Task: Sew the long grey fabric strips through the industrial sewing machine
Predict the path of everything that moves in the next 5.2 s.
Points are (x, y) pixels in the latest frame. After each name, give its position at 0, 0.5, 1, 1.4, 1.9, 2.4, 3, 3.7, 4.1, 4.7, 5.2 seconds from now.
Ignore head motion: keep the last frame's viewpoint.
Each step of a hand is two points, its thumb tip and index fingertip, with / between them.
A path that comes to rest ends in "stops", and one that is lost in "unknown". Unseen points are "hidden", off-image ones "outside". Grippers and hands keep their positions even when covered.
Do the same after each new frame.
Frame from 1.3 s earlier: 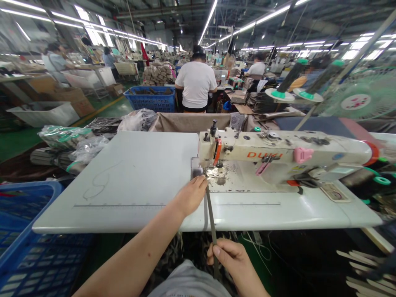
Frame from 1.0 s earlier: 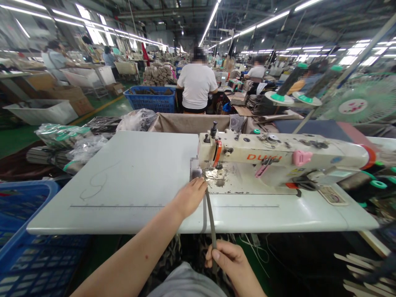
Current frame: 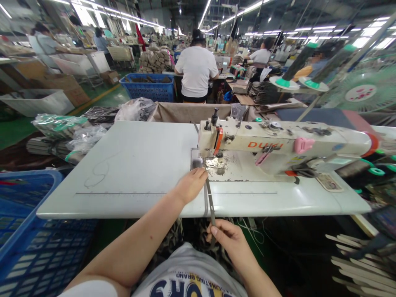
right hand: (210, 226)/(208, 233) (211, 225)/(208, 235) (210, 226)/(207, 239) (210, 230)/(208, 242) (210, 222)/(205, 223) (210, 225)/(207, 233) (210, 225)/(207, 234) (207, 231)/(208, 238) (210, 224)/(206, 227) (210, 225)/(206, 232) (210, 224)/(207, 234)

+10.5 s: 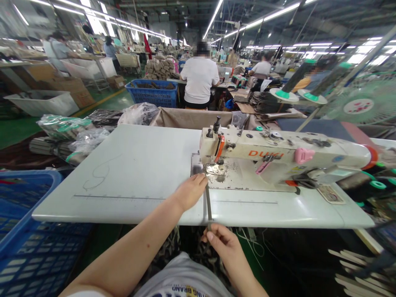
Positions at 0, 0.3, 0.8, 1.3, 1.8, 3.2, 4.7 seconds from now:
right hand: (207, 232)/(204, 234) (203, 241)/(203, 242) (208, 226)/(203, 239) (208, 235)/(204, 253) (211, 235)/(208, 252) (211, 232)/(207, 245) (209, 232)/(204, 240)

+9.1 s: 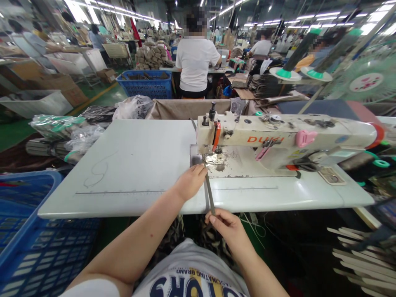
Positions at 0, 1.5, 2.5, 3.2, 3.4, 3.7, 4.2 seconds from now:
long grey fabric strip: (210, 195) (211, 204) (209, 189) (205, 162) (204, 160) stops
right hand: (209, 216)/(208, 222) (210, 213)/(208, 222) (214, 209)/(212, 214) (231, 188)/(229, 195) stops

